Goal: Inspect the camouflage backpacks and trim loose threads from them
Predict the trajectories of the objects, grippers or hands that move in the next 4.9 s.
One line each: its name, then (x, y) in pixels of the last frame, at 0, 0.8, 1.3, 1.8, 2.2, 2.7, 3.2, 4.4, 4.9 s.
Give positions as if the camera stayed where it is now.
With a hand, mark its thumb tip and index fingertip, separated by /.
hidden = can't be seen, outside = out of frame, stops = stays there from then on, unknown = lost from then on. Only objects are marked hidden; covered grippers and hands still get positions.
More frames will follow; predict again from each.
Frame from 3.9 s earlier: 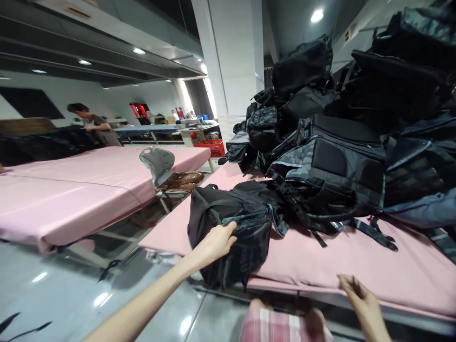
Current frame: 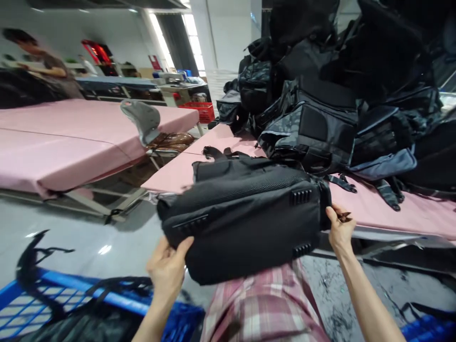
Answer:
black and camouflage backpack: (244, 219) (253, 213) (248, 205) (244, 204) (250, 204) (250, 205) (250, 205) (252, 208) (253, 208)
small thread snips: (343, 217) (303, 218) (298, 215) (290, 210) (281, 205) (283, 202) (282, 215) (295, 213) (290, 209)
right hand: (325, 209)/(327, 205) (301, 215)/(297, 204) unknown

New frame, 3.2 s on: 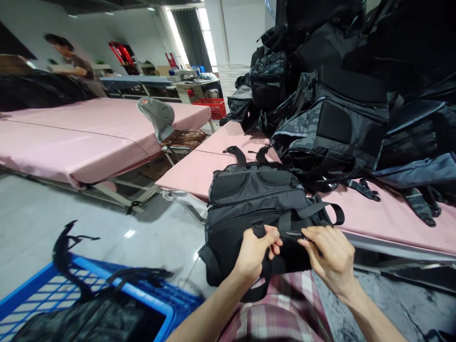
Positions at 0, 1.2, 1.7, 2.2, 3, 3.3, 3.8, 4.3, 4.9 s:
small thread snips: (296, 234) (314, 234) (307, 227) (308, 232) (310, 229) (303, 232) (302, 233) (307, 227) (298, 227)
left hand: (281, 228)/(276, 236) (286, 232)/(285, 225) (285, 222)/(282, 227) (288, 227)/(283, 237) (290, 232)/(285, 239) (292, 234)/(287, 241) (292, 236)/(287, 243) (295, 244)/(293, 237) (284, 228)/(281, 239)
right hand: (305, 239)/(302, 235) (298, 228)/(299, 238) (314, 234)/(312, 227) (314, 235)/(311, 231) (316, 233)/(314, 227) (313, 236)/(308, 230) (314, 238)/(309, 233) (289, 227)/(293, 236) (306, 229)/(301, 225)

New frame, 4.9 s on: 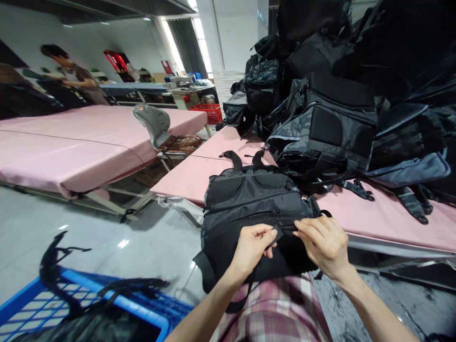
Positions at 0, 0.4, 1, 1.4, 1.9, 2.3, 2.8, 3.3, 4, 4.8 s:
black and camouflage backpack: (255, 226) (256, 226) (258, 226) (259, 227) (260, 226) (258, 226) (260, 224) (261, 224) (264, 224) (299, 216)
small thread snips: (293, 229) (296, 231) (299, 231) (296, 235) (307, 227) (306, 229) (289, 231) (340, 227) (365, 270) (380, 284)
left hand: (279, 230)/(276, 241) (278, 229)/(276, 241) (283, 233)/(282, 245) (287, 239)/(285, 252) (287, 238)/(285, 248) (288, 237)/(287, 242) (279, 230)/(282, 228) (265, 220)/(266, 219) (326, 220)/(332, 213) (340, 187)/(327, 190)
right hand: (301, 230)/(295, 226) (305, 233)/(300, 227) (306, 234)/(303, 231) (305, 235)/(302, 233) (301, 234)/(301, 225) (296, 231)/(293, 222) (296, 235)/(293, 231) (327, 229)/(338, 216) (352, 256)/(346, 256) (374, 265)/(362, 262)

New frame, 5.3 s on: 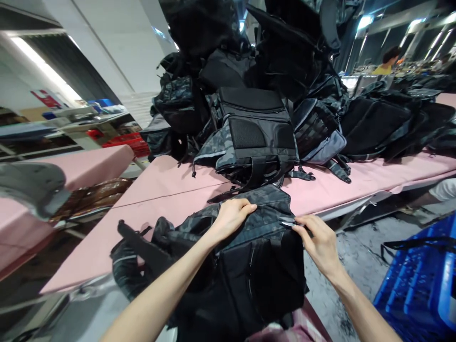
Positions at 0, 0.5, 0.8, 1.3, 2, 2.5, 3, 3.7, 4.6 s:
black and camouflage backpack: (224, 266) (219, 271) (221, 272) (218, 273) (216, 276) (214, 279) (215, 278) (228, 283) (230, 290)
small thread snips: (290, 223) (283, 221) (281, 222) (266, 227) (260, 223) (260, 225) (288, 197) (324, 253) (268, 233)
left hand: (254, 206)/(246, 216) (253, 207)/(243, 219) (253, 207)/(243, 219) (251, 207)/(241, 219) (250, 208)/(240, 220) (250, 209)/(239, 221) (249, 227)/(245, 236) (251, 288)/(260, 266) (250, 317)/(267, 295)
right hand: (297, 226)/(295, 224) (290, 221)/(288, 222) (289, 222)/(287, 221) (265, 226)/(264, 225) (261, 224)/(259, 225) (262, 226)/(259, 225) (278, 205)/(280, 194) (307, 282)/(285, 267) (273, 227)/(273, 225)

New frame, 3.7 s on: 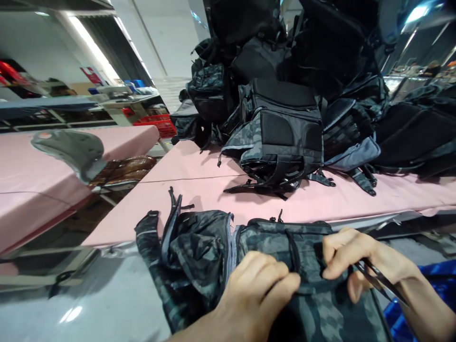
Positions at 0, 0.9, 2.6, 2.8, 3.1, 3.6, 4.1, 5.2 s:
black and camouflage backpack: (264, 285) (262, 291) (237, 272) (221, 269) (216, 274) (222, 255) (215, 267) (224, 274)
small thread snips: (378, 280) (301, 240) outside outside (257, 265) outside (302, 209) (293, 227)
left hand: (291, 298)/(297, 275) (287, 326)/(302, 306) (131, 224)/(133, 211) (166, 260)/(167, 268) (174, 263)/(177, 274) (176, 259)/(179, 268) (171, 265)/(175, 262) (256, 220)/(257, 222)
right hand: (354, 307)/(325, 283) (309, 235)/(306, 232) outside outside (250, 258)/(244, 246) outside (291, 208)/(293, 212) (287, 229)/(288, 234)

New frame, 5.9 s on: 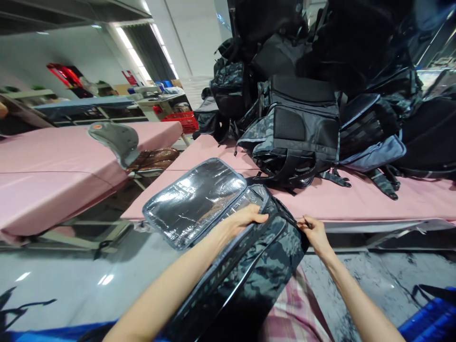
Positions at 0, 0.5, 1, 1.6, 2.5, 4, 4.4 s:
black and camouflage backpack: (239, 255) (241, 255) (246, 258) (252, 248) (256, 244) (254, 244) (248, 245)
small thread snips: (305, 223) (277, 184) (284, 215) (320, 236) (264, 290) (259, 303) (268, 271)
left hand: (274, 221)/(274, 222) (295, 247)/(299, 231) (192, 275)/(191, 259) (200, 263)/(194, 243) unknown
right hand: (298, 224)/(299, 228) (275, 192)/(280, 195) (284, 217)/(282, 218) (315, 238)/(312, 230) (267, 291)/(268, 286) (264, 302)/(263, 299) (269, 273)/(269, 269)

